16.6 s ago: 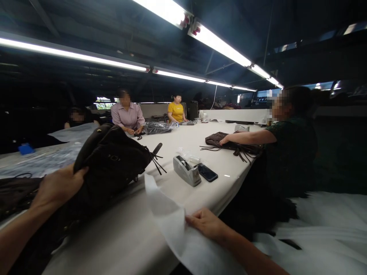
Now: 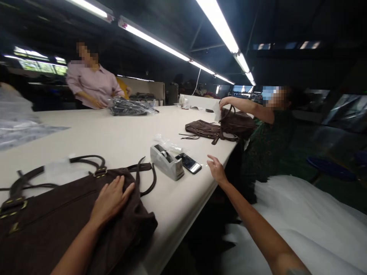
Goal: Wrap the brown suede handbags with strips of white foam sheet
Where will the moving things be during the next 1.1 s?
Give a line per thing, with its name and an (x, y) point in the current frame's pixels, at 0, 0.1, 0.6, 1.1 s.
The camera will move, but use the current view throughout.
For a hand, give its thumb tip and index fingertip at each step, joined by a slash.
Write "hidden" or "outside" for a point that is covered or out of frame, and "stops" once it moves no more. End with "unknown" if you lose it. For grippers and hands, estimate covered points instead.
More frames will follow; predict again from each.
brown suede handbag: (66, 225) (66, 225) (12, 270) outside
right hand: (208, 161)/(206, 156) (196, 177)/(193, 172) (153, 234)/(153, 218) outside

